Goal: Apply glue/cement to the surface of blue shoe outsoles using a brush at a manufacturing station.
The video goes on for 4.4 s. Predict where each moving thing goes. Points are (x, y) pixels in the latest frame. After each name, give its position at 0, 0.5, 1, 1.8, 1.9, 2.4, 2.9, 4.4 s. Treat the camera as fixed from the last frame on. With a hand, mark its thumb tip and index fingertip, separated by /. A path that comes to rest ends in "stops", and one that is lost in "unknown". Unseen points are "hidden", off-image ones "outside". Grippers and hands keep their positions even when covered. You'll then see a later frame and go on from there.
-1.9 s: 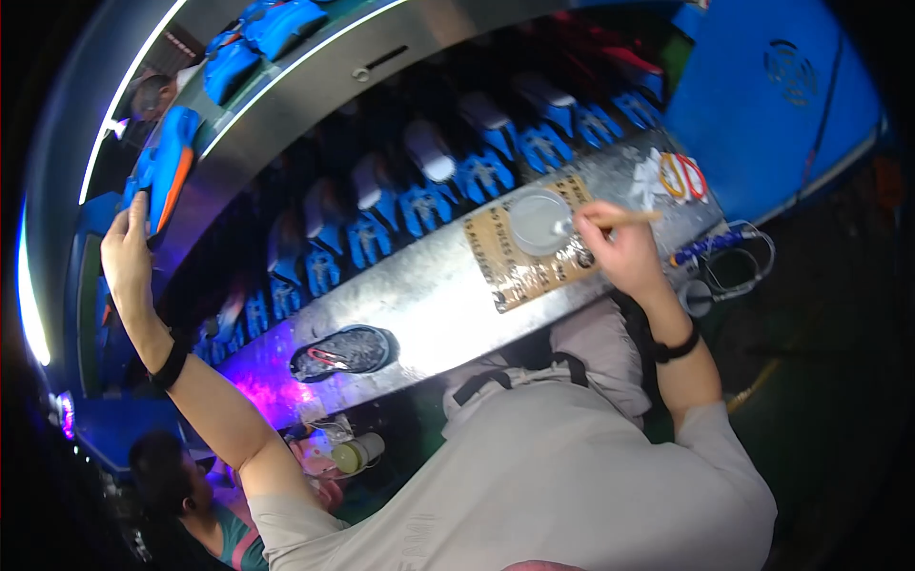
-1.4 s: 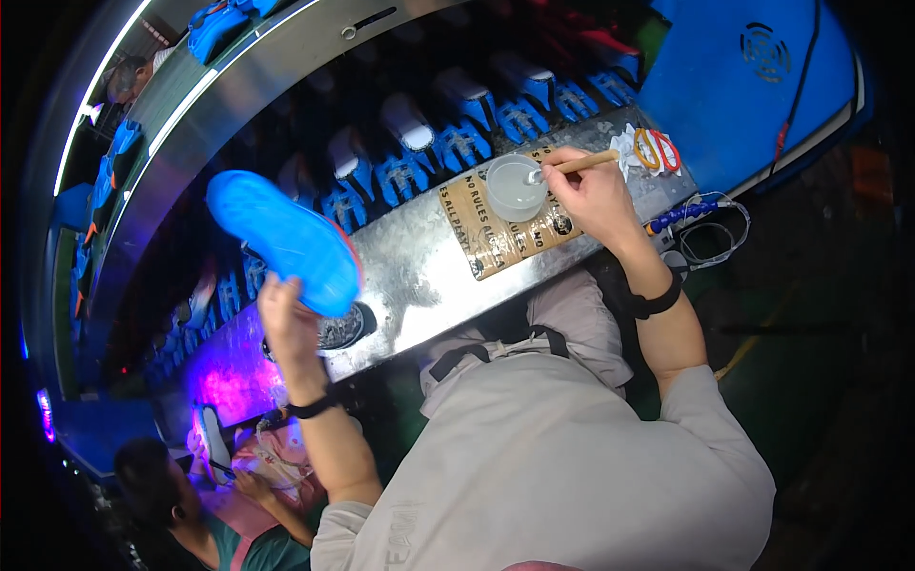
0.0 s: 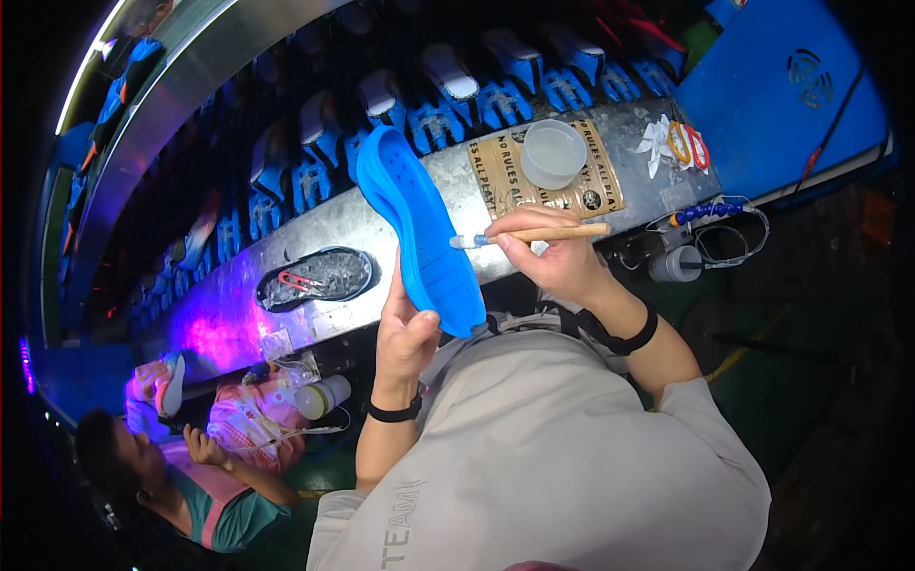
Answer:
wooden-handled glue brush: (532, 236) (544, 272) (615, 226) (625, 237) (630, 228) (602, 149) (615, 160) (528, 262)
blue shoe outsole: (423, 234) (398, 224) (427, 223) outside stops
blue shoe outsole: hidden hidden (131, 53) (131, 53) (136, 46) (255, 206) (440, 305) (423, 285)
left hand: (439, 316)/(421, 242) (423, 312)/(395, 232) (374, 306)/(434, 235) (120, 57)/(136, 64) (117, 66)/(133, 74) (134, 272)/(134, 236) (417, 331)/(447, 280) (410, 328)/(421, 265)
right hand: (501, 240)/(496, 237) (511, 279)/(507, 279) (601, 223)/(585, 213) (602, 233)/(589, 224) (604, 223)/(596, 213) (586, 153)/(585, 151) (590, 157)/(586, 153) (497, 267)/(490, 265)

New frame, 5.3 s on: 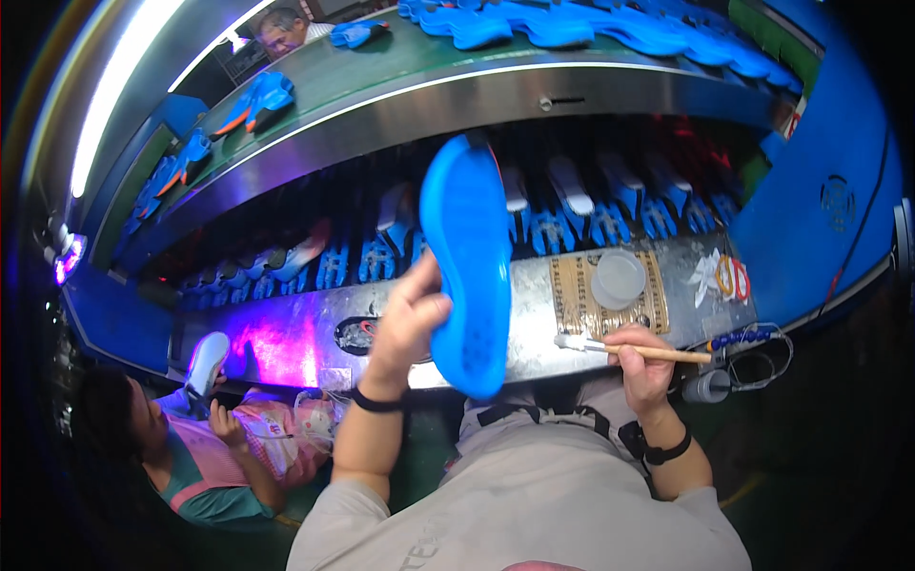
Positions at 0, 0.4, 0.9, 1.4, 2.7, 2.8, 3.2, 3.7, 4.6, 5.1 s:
wooden-handled glue brush: (635, 350) (644, 349) (639, 350) (660, 278) (595, 332) (594, 343) (600, 327) (590, 362) (628, 366) (631, 349)
blue shoe outsole: (469, 264) (397, 35) stops
blue shoe outsole: (269, 97) (275, 92) (279, 89) (263, 97) (507, 375) (505, 372) (509, 379) (499, 362) (476, 344) (306, 49)
left hand: (448, 296)/(456, 237) (302, 70)/(285, 54) (247, 126)/(235, 117) (212, 130)/(211, 142) (491, 397)/(506, 360) (489, 395)/(505, 359) (492, 400)/(509, 364) (487, 389)/(499, 348) (463, 364)/(476, 328) (265, 65)/(282, 58)
right hand: (621, 349)/(607, 342) (629, 350)/(617, 340) (619, 349)/(610, 340) (648, 278)/(646, 277) (574, 335)/(567, 326) (572, 341)/(565, 335) (575, 326)/(571, 321) (564, 361)/(558, 358) (601, 372)/(588, 368) (615, 349)/(601, 348)

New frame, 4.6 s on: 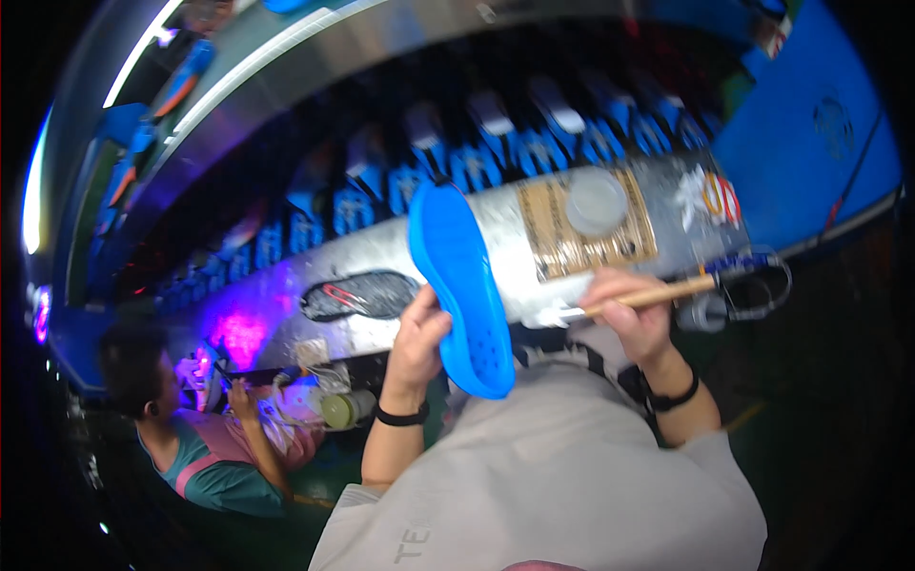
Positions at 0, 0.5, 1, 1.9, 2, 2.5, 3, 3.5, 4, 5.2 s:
wooden-handled glue brush: (629, 300) (629, 280) (636, 273) (653, 201) (655, 202) (602, 251) (557, 258) (562, 305) (562, 291) (681, 249)
blue shoe outsole: (460, 288) (224, 8) (258, 25) stops
blue shoe outsole: hidden (128, 142) (192, 70) (248, 172) (336, 223) (456, 291) (471, 289) (453, 278) (457, 275) (442, 274)
left hand: (448, 314)/(457, 271) (196, 38)/(214, 27) (173, 115)/(178, 102) (252, 213)/(260, 192) (319, 268)/(332, 246) (430, 327)/(472, 296) (467, 351)/(485, 293) (448, 342)/(462, 286) (466, 354)/(465, 278) (381, 321)/(461, 277)
right hand: (600, 308)/(585, 305) (612, 282)/(596, 281) (611, 276)/(600, 272) (629, 200)/(627, 200) (631, 198)/(629, 196) (576, 253)/(568, 250) (532, 261)/(524, 254) (533, 308)/(530, 308) (532, 290)/(527, 286) (667, 231)/(665, 218)

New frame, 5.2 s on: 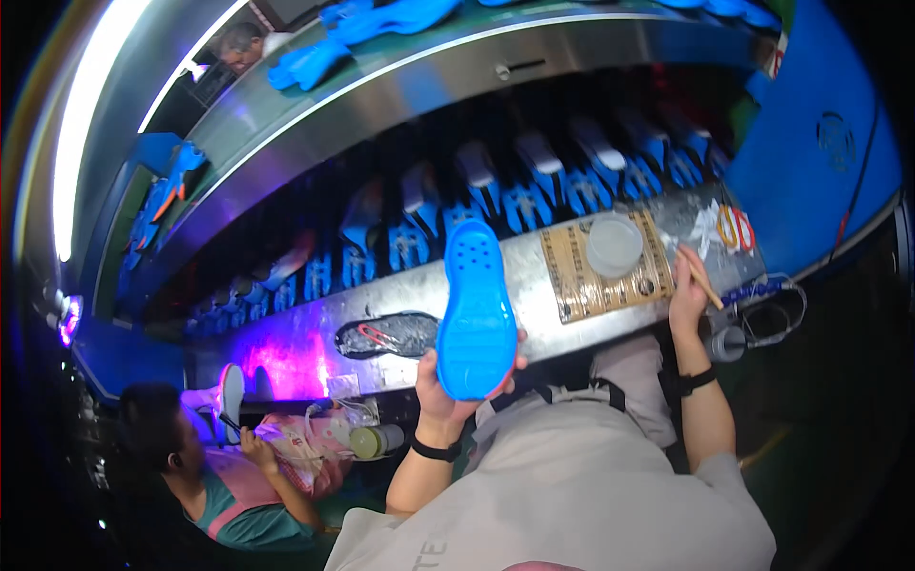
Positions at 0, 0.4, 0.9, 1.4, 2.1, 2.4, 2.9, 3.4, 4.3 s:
wooden-handled glue brush: (696, 276) (665, 274) (658, 247) (598, 312) (600, 355) (646, 311) (693, 278) (687, 278) (663, 233)
blue shoe outsole: (476, 310) (485, 295) (488, 310) (490, 309) (475, 303) (468, 295) (450, 219) (326, 32) (326, 32)
blue shoe outsole: hidden hidden hidden hidden hidden hidden (146, 181) (242, 268) (370, 349)
left hand: (422, 352)/(494, 312) (483, 355)/(503, 304) (485, 368)/(503, 318) (490, 368)/(505, 315) (495, 378)/(489, 310) (484, 373)/(491, 306) (364, 289)/(468, 218) (191, 126)/(191, 133) (274, 300)/(285, 290)
right hand: (682, 260)/(680, 248) (639, 265)/(636, 260) (636, 242)/(635, 239) (573, 317)/(563, 308) (572, 361)/(566, 357) (632, 309)/(619, 299) (684, 266)/(681, 254) (677, 266)/(675, 255) (646, 235)/(643, 235)

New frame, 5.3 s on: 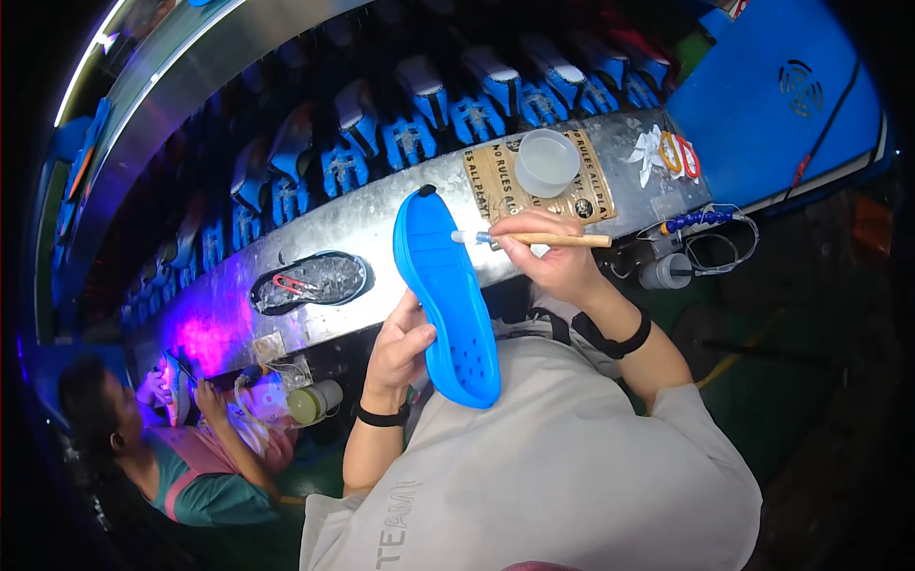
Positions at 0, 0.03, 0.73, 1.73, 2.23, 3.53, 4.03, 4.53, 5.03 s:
wooden-handled glue brush: (532, 238) (532, 243) (534, 241) (582, 274) (582, 240) (581, 152) (606, 181) (523, 242) (495, 239)
blue shoe outsole: (448, 297) (446, 297) (444, 294) (409, 275) (123, 27) (150, 44) stops
blue shoe outsole: hidden hidden hidden hidden (68, 157) (88, 168) (337, 258) (396, 264) (409, 269)
left hand: (435, 330)/(440, 274) (433, 329)/(439, 274) (432, 325)/(439, 270) (398, 306)/(398, 249) (101, 63)/(116, 46) (90, 179)/(99, 183) (305, 295)/(338, 263) (391, 321)/(407, 265) (422, 348)/(412, 263)
right hand: (505, 242)/(497, 235) (505, 247)/(498, 241) (504, 243)/(498, 237) (537, 285)/(529, 279) (560, 245)/(547, 238) (567, 159)/(567, 159) (574, 179)/(569, 172) (493, 248)/(486, 239) (463, 242)/(460, 233)

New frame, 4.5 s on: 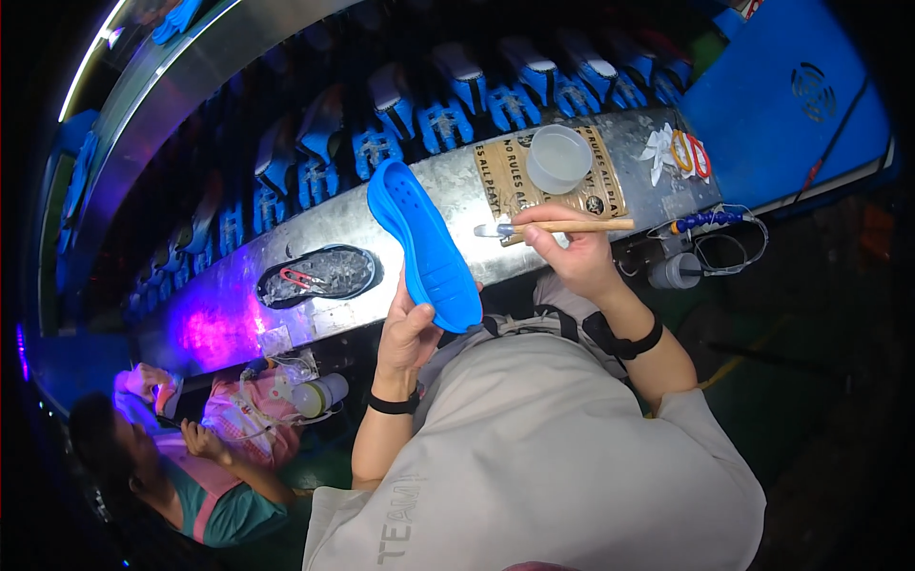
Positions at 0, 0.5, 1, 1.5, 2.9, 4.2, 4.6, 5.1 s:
wooden-handled glue brush: (556, 227) (531, 222) (544, 256) (557, 285) (609, 263) (635, 185) (634, 191) (632, 193)
blue shoe outsole: (425, 247) (441, 251) (451, 254) (437, 250) (405, 240) outside stops
left hand: (425, 301)/(435, 248) (461, 327)/(444, 245) (465, 325)/(454, 247) (456, 329)/(443, 249) (440, 339)/(427, 239) unknown
right hand: (527, 232)/(520, 223) (501, 224)/(497, 215) (515, 253)/(513, 248) (523, 288)/(520, 287) (580, 265)/(567, 254) (621, 175)/(619, 165) stops

